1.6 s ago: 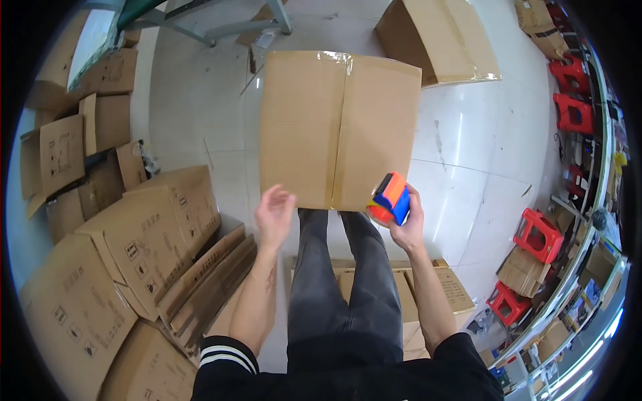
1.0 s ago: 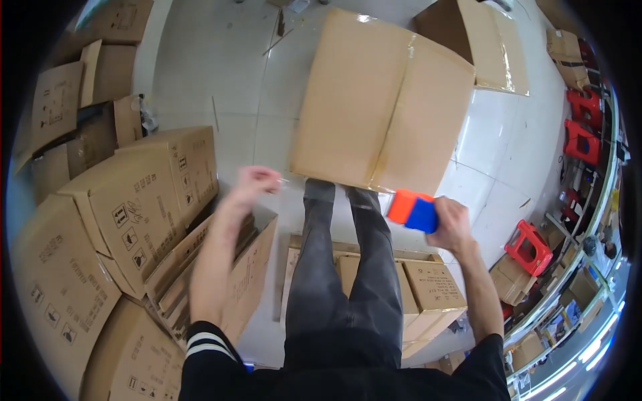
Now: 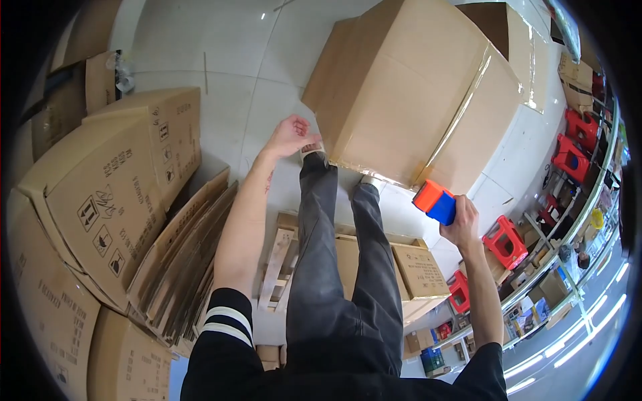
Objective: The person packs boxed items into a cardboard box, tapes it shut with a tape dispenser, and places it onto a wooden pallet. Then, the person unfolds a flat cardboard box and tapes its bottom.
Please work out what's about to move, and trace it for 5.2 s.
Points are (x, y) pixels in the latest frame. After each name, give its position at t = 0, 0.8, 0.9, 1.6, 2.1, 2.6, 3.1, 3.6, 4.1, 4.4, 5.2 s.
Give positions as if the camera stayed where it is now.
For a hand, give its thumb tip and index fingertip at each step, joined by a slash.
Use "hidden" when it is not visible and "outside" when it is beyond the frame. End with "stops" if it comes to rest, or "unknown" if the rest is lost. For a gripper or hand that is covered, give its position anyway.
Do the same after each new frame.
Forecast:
large taped cardboard box: (421, 96) (421, 96) (421, 96) (442, 107) (397, 114) (441, 126) (463, 104) (497, 139) (503, 123) (493, 121) (500, 130)
orange and blue tape dispenser: (435, 203) (431, 205) (434, 204) (447, 206) (465, 216) (484, 220) (481, 212) (480, 228) (480, 214) (479, 212) (491, 219)
left hand: (320, 139)/(307, 127) (304, 123)/(285, 111) (302, 117)/(296, 114) (347, 134)/(342, 135) (303, 126)/(301, 137) (395, 173)/(368, 172) (420, 96)/(392, 90) (452, 150)/(436, 141) (481, 151)/(487, 128) (484, 169)/(493, 150) (493, 177)/(498, 157)
right hand: (447, 212)/(452, 203) (444, 215)/(449, 203) (446, 215)/(450, 203) (456, 216)/(462, 205) (474, 226)/(480, 219) (491, 225)/(496, 219) (484, 220)/(493, 213) (482, 230)/(489, 226) (482, 221)/(491, 215) (481, 222)/(491, 212) (493, 227)/(500, 221)

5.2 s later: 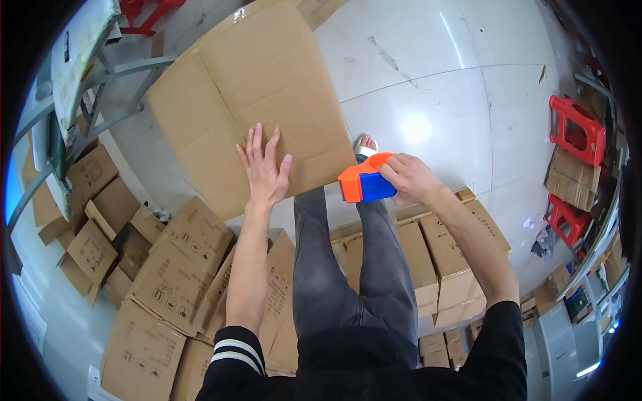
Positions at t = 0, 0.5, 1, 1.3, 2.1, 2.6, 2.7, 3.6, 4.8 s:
large taped cardboard box: (251, 108) (247, 108) (249, 106) (252, 106) (246, 124) (246, 109) (252, 119) (383, 89) (383, 89)
orange and blue tape dispenser: (367, 179) (397, 160) (366, 156) (373, 154) (369, 129) (303, 107) (298, 122) (334, 223) (450, 178)
left hand: (288, 156)/(276, 130) (280, 156)/(264, 132) (295, 161)/(275, 132) (344, 184)/(350, 168) (366, 184)/(363, 179) (223, 166)/(205, 167) (210, 176)/(196, 176) (246, 148)/(204, 132) (329, 281)/(320, 284)
right hand: (396, 180)/(388, 170) (422, 162)/(414, 151) (386, 155)/(381, 143) (391, 157)/(386, 146) (378, 144)/(374, 130) (312, 116)/(314, 99) (308, 128)/(309, 114) (334, 234)/(343, 214) (451, 188)/(448, 186)

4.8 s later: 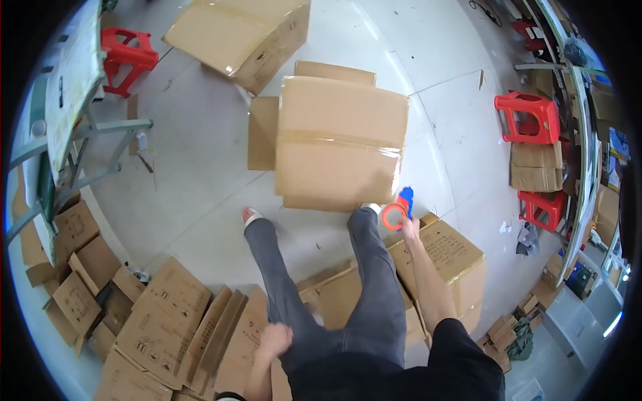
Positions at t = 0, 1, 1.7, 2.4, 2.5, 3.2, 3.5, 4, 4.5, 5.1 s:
large taped cardboard box: (339, 140) (295, 162) (288, 189) (317, 150) (317, 150) (317, 150) (317, 150) (317, 150) (321, 152) (314, 146)
orange and blue tape dispenser: (398, 211) (324, 221) (344, 172) (344, 214) (336, 223) (326, 223) (313, 221) (319, 221) (313, 216) (387, 220)
left hand: (291, 330)/(284, 334) (260, 202)/(249, 204) (272, 242)/(258, 237) (287, 199)/(296, 199) (296, 207)/(311, 212) (233, 202)/(230, 203) (242, 199)/(237, 199) (248, 200)/(240, 201) (249, 175)/(260, 177) (255, 171)/(255, 177)
right hand: (401, 220)/(398, 220) (324, 228)/(330, 221) (349, 181)/(350, 164) (349, 224)/(353, 208) (346, 229)/(348, 214) (342, 228)/(339, 217) (330, 226)/(327, 216) (336, 225)/(332, 217) (331, 223)/(329, 214) (399, 228)/(399, 218)

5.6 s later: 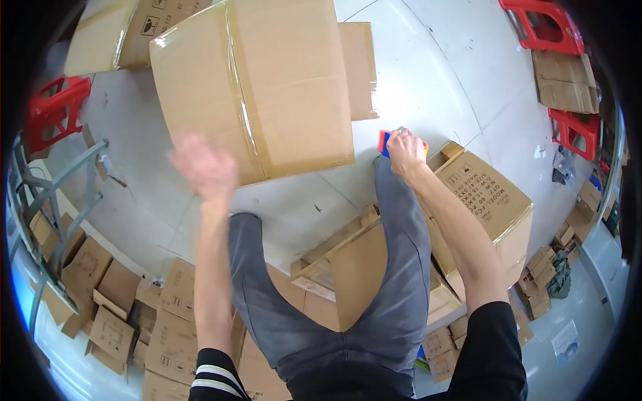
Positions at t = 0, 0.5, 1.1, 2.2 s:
orange and blue tape dispenser: (396, 144) (413, 151) (280, 123) (280, 123)
left hand: (223, 147)/(207, 133) (365, 187)/(362, 183) (242, 211)/(249, 205) (204, 198)/(210, 178)
right hand: (401, 155)/(401, 139) (411, 163)/(418, 160) (285, 191)/(289, 186) (362, 147)/(360, 136)

